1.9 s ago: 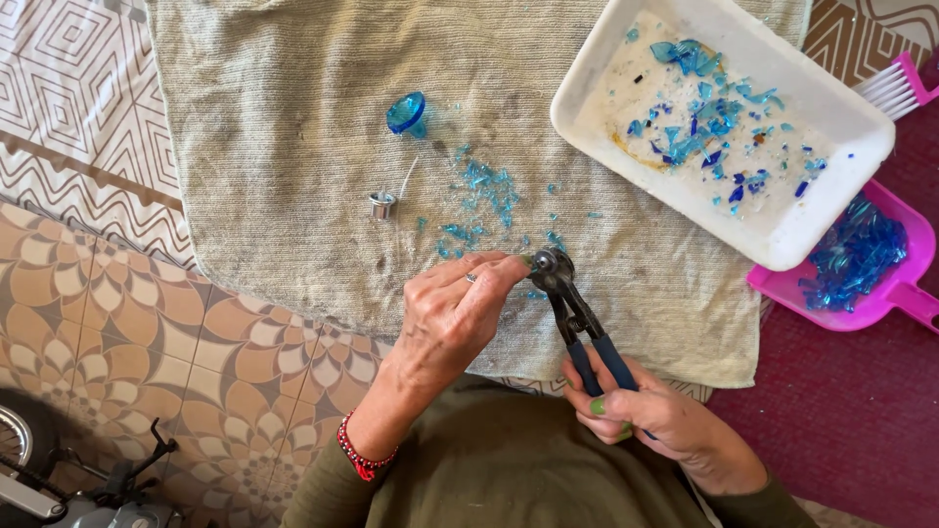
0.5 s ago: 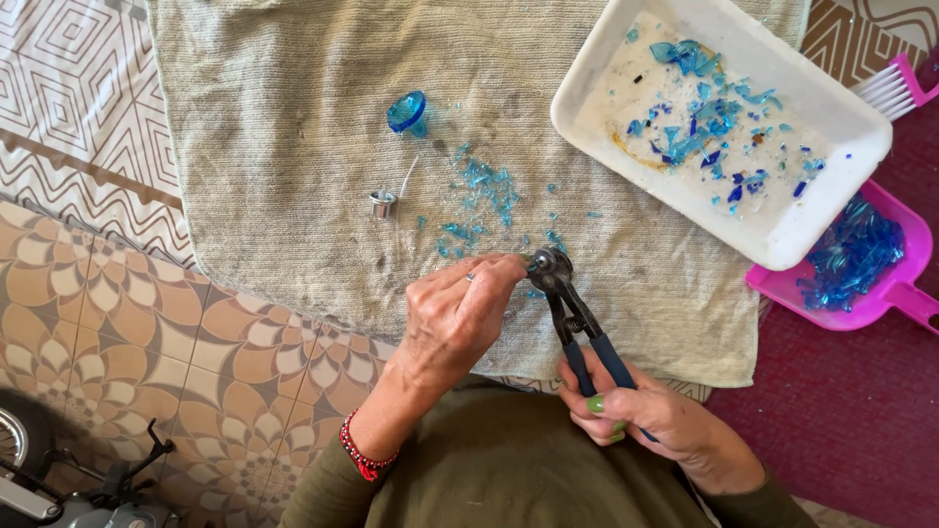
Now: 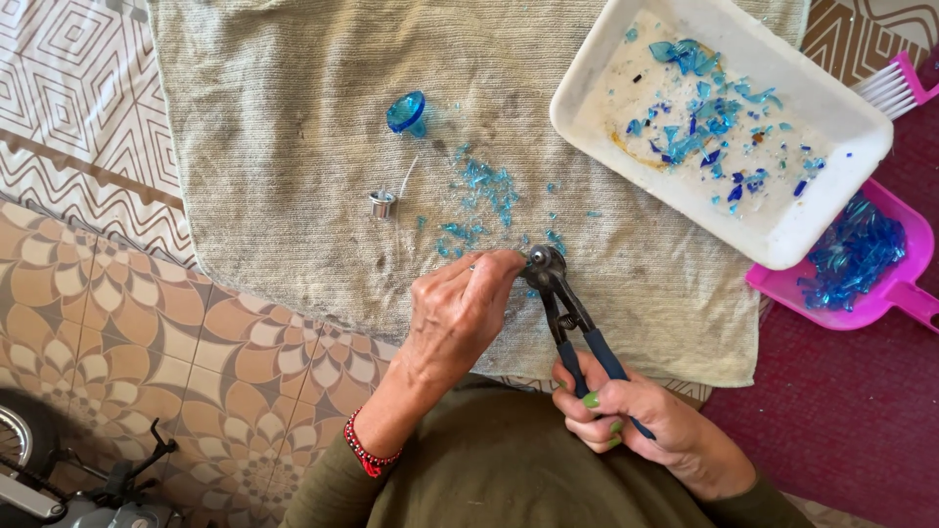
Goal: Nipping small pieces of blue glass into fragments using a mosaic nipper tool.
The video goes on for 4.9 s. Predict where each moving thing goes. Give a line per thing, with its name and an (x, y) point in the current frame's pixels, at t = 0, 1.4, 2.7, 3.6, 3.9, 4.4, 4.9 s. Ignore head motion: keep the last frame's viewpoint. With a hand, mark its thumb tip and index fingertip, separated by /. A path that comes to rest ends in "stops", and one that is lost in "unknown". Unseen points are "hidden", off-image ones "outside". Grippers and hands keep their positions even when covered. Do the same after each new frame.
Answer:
mosaic nipper with blue handles: (566, 312) (622, 300) (610, 300) stops
small blue glass shard: hidden hidden hidden hidden hidden (411, 253) (467, 260)
left hand: (511, 259)/(516, 265) (442, 153)/(468, 146) (418, 248)/(439, 228) (411, 258)/(424, 263) (407, 261)/(418, 258) (423, 241)/(435, 247) (460, 267)/(444, 259)
right hand: (595, 408)/(568, 390) (626, 393)/(602, 374) (610, 397)/(589, 372) (602, 403)/(584, 374) (600, 401)/(583, 372) (603, 403)/(584, 375) (608, 400)/(588, 376)

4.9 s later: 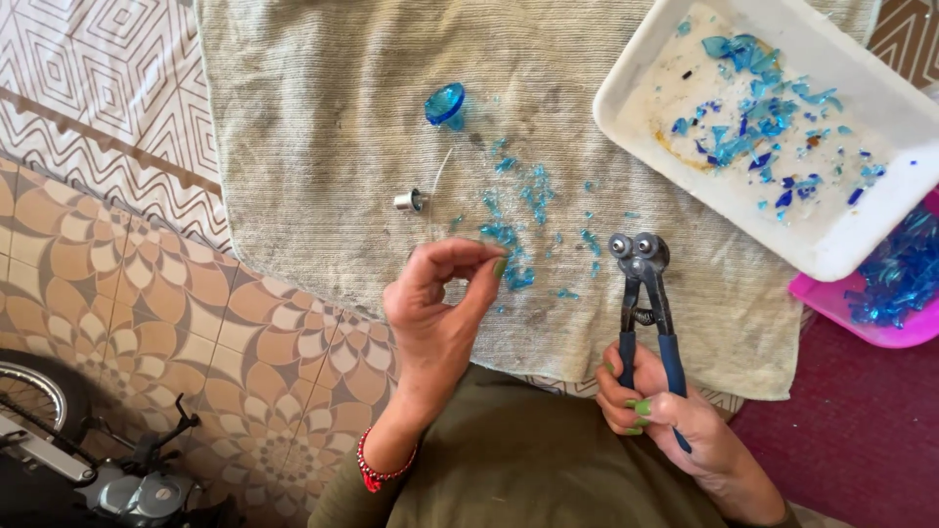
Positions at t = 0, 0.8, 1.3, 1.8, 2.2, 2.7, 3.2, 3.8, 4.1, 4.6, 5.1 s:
mosaic nipper with blue handles: (644, 308) (669, 316) (673, 309) (682, 309) (681, 309) (677, 308) (676, 309) (682, 313) (678, 311) (671, 308) (670, 309)
small blue glass shard: (503, 257) (781, 74) hidden hidden hidden hidden hidden hidden hidden hidden hidden
left hand: (495, 263)/(480, 255) (704, 136)/(774, 82) (549, 234)/(579, 225) (541, 234)/(552, 229) (556, 235)/(543, 186) (545, 272)/(537, 262) (550, 198)/(555, 198) (735, 76)/(763, 78) (582, 87)/(700, 14) (456, 215)/(485, 206) (463, 219)/(489, 210)
right hand: (641, 407)/(619, 380) (657, 415)/(636, 385) (657, 404)/(636, 376) (663, 407)/(642, 374) (662, 401)/(640, 372) (658, 400)/(637, 372) (656, 403)/(638, 374) (664, 412)/(644, 378) (659, 406)/(640, 376) (647, 403)/(631, 372) (645, 405)/(631, 371)

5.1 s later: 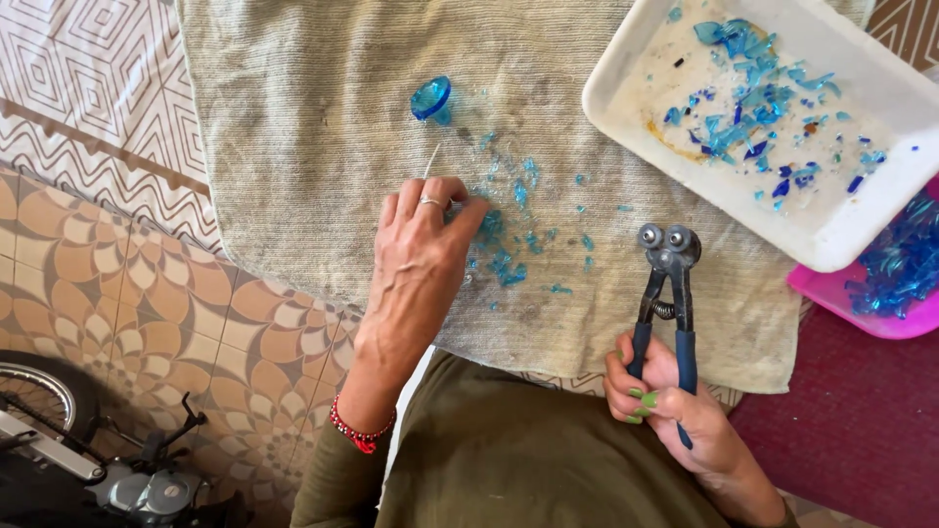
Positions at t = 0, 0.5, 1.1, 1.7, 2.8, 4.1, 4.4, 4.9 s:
mosaic nipper with blue handles: (666, 302) (660, 303) (587, 318) (582, 315) (576, 316) (603, 302) (591, 313) (576, 310)
small blue glass shard: (453, 210) (491, 233) (537, 260) (537, 261) (531, 264) (508, 244) (531, 255) (536, 252)
left hand: (454, 214)/(480, 205) (497, 228)/(499, 236) (528, 263)/(528, 257) (528, 268)/(525, 261) (521, 272)/(521, 267) (510, 254)/(503, 243) (528, 263)/(519, 252) (532, 260)/(524, 257)
right hand: (640, 400)/(627, 365) (641, 402)/(624, 369) (612, 428)/(574, 396) (606, 428)/(573, 397) (598, 414)/(574, 393) (622, 407)/(586, 376) (610, 426)/(571, 391) (597, 419)/(562, 391)

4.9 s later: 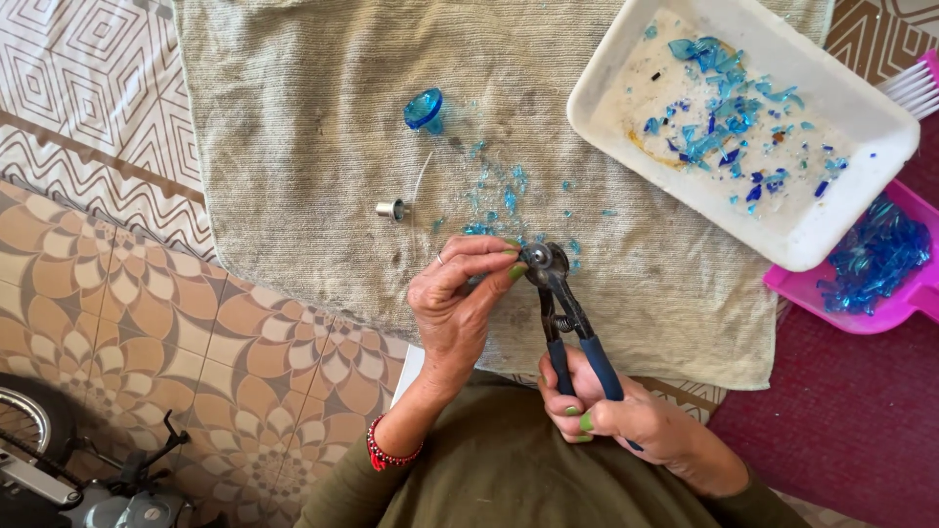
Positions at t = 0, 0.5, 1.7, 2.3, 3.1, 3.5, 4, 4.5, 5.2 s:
mosaic nipper with blue handles: (563, 314) (560, 314) (600, 312) (612, 313) (597, 306) (598, 308) (599, 307) (566, 322) (555, 316)
small blue glass shard: (524, 258) (523, 258) (538, 275) hidden hidden hidden hidden hidden hidden
small blue glass shard: hidden hidden hidden hidden hidden (493, 267) (459, 252) (501, 268) (511, 263)
left hand: (520, 266)/(513, 263) (516, 263)/(513, 261) (530, 282)/(525, 271) (601, 197)/(653, 109) (494, 273)/(496, 275) (488, 265)/(486, 255) (447, 256)/(424, 240) (487, 276)/(454, 255) (497, 272)/(463, 244)
right hand: (586, 418)/(552, 393) (576, 407)/(557, 391) (624, 411)/(592, 394) (624, 415)/(597, 394) (607, 411)/(581, 382) (605, 407)/(580, 384) (605, 413)/(579, 384) (587, 425)/(552, 403) (578, 416)/(548, 393)

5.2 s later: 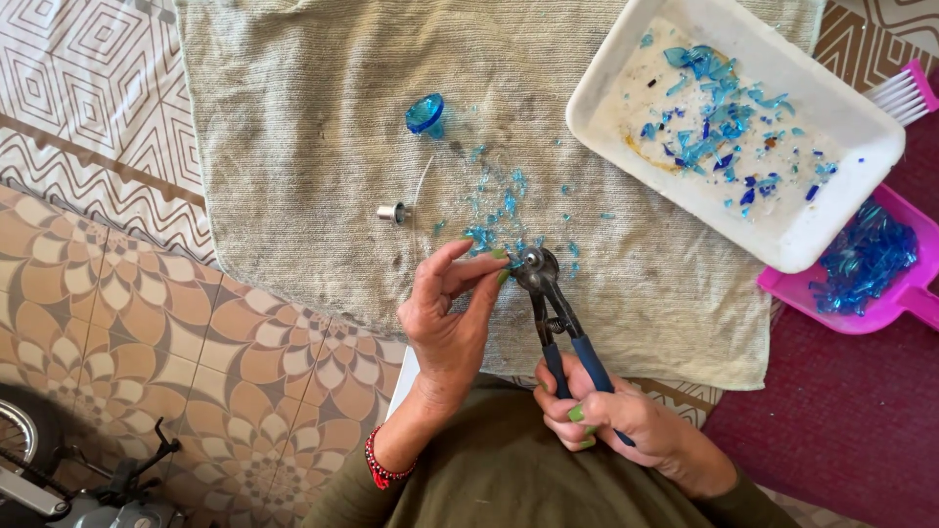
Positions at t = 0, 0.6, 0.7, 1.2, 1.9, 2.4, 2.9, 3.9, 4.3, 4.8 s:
mosaic nipper with blue handles: (556, 317) (553, 314) (554, 314) (573, 312) (574, 311) (575, 311) (575, 312) (559, 315) stops
small blue glass shard: (514, 264) (513, 264) (512, 263) (492, 273) (452, 262) (458, 256) (478, 250) (522, 259) hidden hidden
left hand: (499, 273)/(466, 245) (500, 268)/(469, 237) (500, 272)/(470, 240) (489, 275)/(472, 260) (449, 271)/(433, 269) (459, 267)/(450, 249) (477, 257)/(456, 248) (501, 272)/(509, 264) (497, 276)/(516, 262) (506, 274)/(522, 258)
right hand: (580, 416)/(550, 394) (569, 409)/(560, 392) (574, 409)/(559, 394) (592, 413)/(563, 390) (593, 413)/(563, 387) (595, 414)/(562, 386) (594, 412)/(563, 388) (591, 427)/(528, 386) (590, 428)/(519, 365) (593, 418)/(518, 368)

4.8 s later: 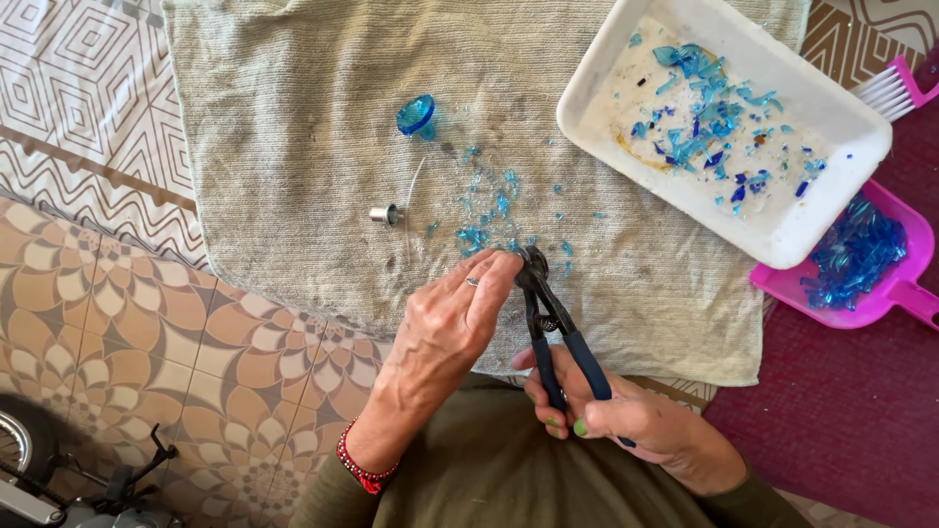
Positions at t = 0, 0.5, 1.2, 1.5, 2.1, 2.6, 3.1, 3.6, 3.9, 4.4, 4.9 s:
mosaic nipper with blue handles: (547, 315) (545, 311) (561, 308) (563, 312) (586, 314) (579, 310) (573, 308) (570, 306) (564, 312) (545, 324) (538, 322)
left hand: (499, 275)/(514, 259) (495, 272)/(514, 250) (507, 277)/(467, 253) (501, 285)/(455, 253) (624, 146)/(599, 125) (504, 213)/(496, 232) (445, 275)/(456, 290) (464, 273)/(466, 278) (466, 284)/(478, 288) (477, 278)/(489, 283) (478, 282)/(491, 281)
right hand: (587, 417)/(512, 368) (574, 410)/(539, 388) (587, 411)/(557, 389) (590, 418)/(556, 390) (599, 425)/(568, 391) (596, 412)/(560, 388) (581, 416)/(553, 380) (578, 415)/(552, 381) (583, 420)/(549, 387) (575, 428)/(542, 403) (563, 424)/(539, 395)

